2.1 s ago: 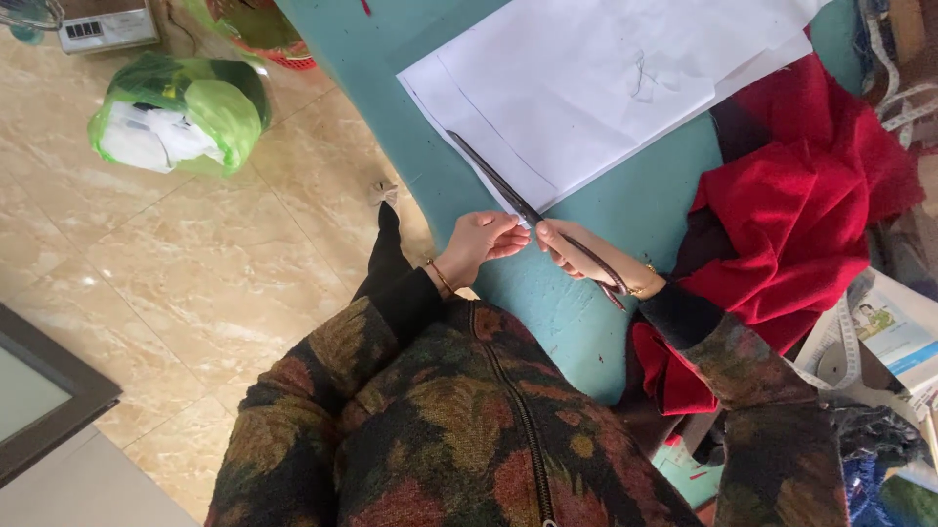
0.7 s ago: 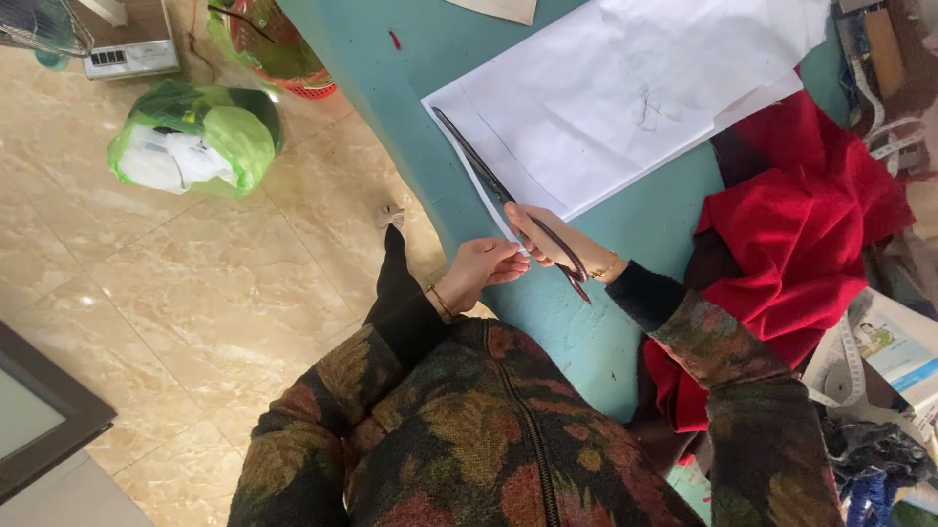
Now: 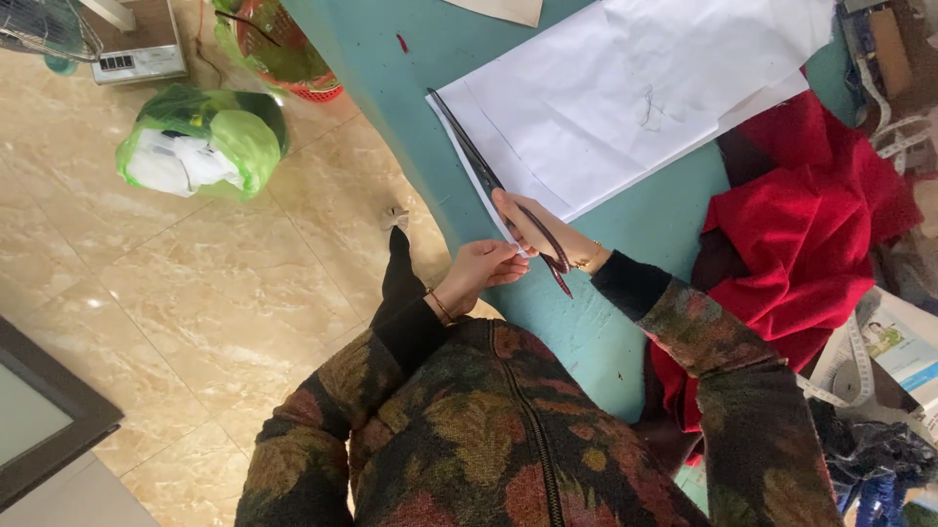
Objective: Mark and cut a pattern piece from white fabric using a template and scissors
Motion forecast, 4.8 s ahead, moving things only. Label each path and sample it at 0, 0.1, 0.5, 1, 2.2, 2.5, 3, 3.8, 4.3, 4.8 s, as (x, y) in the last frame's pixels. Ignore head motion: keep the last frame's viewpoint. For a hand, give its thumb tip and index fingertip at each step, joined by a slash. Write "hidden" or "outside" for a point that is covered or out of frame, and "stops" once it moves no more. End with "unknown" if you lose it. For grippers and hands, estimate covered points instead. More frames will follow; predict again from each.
large dark tailor's scissors: (495, 189) (496, 189) (492, 182) (488, 177) (488, 178) (494, 184) (659, 289) (639, 252) stops
thin white strip: (473, 176) (474, 176) (470, 174) (469, 175) (468, 175) (465, 187) (497, 215) stops
left hand: (518, 246)/(520, 253) (518, 245)/(519, 254) (517, 245)/(520, 253) (517, 247)/(519, 255) (517, 249)/(518, 256) (521, 256)/(521, 262) (556, 281)/(556, 282) (560, 225)/(555, 208) (550, 226)/(548, 212) (550, 227)/(548, 213)
right hand: (494, 190)/(504, 228) (493, 191)/(504, 227) (487, 184)/(499, 220) (484, 178)/(495, 217) (485, 176)/(494, 218) (492, 185)/(497, 222) (669, 301)/(646, 311) (663, 260)/(635, 272) (650, 256)/(628, 260) (646, 254)/(631, 266)

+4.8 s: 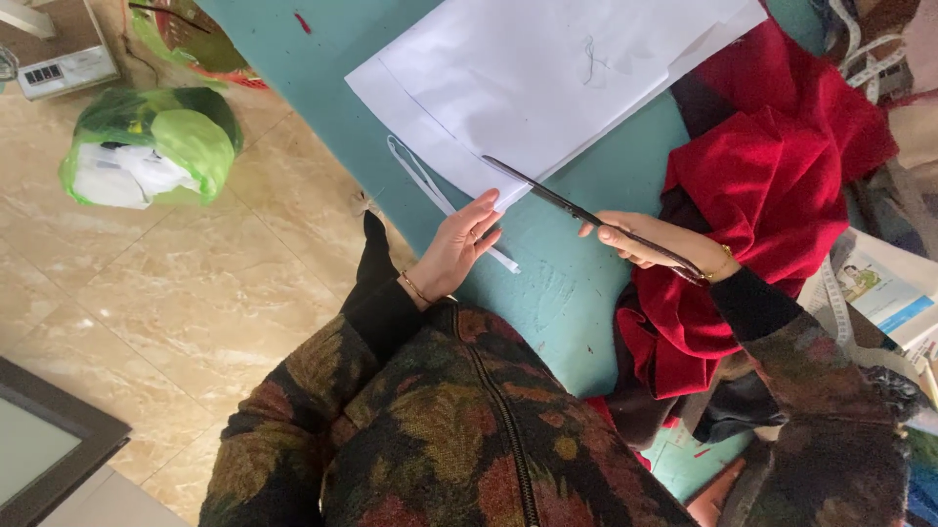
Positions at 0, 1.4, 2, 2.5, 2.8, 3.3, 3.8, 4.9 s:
large dark tailor's scissors: (589, 218) (533, 195) (500, 176) (492, 171) (473, 161) (467, 158) (459, 154) (431, 151)
wide white fabric strip: (428, 138) (425, 144) (419, 143) (417, 144) (415, 147) (414, 147) (412, 146) (405, 146)
left hand: (493, 209)/(495, 191) (490, 208)/(496, 192) (485, 207)/(495, 193) (485, 212)/(494, 198) (483, 212)/(493, 200) (483, 217)/(490, 204) (482, 218)/(491, 205) (477, 223)/(486, 212)
right hand: (595, 227)/(586, 239) (538, 199)/(544, 225) (505, 181)/(506, 207) (492, 177)/(508, 204) (472, 165)/(486, 195) (467, 165)/(473, 192) (456, 165)/(463, 187) (412, 150)/(424, 165)

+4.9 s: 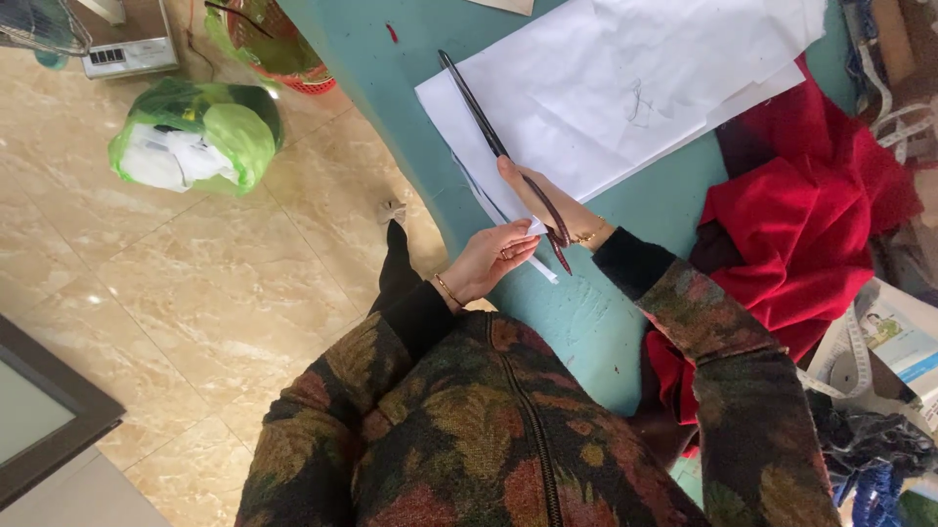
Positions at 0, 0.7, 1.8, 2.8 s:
large dark tailor's scissors: (503, 155) (499, 159) (496, 155) (555, 168)
wide white fabric strip: (471, 151) (469, 153) (470, 151) (496, 163)
right hand: (492, 149)/(488, 169) (487, 155)/(494, 171) (492, 143)/(498, 162) (548, 190)/(565, 209)

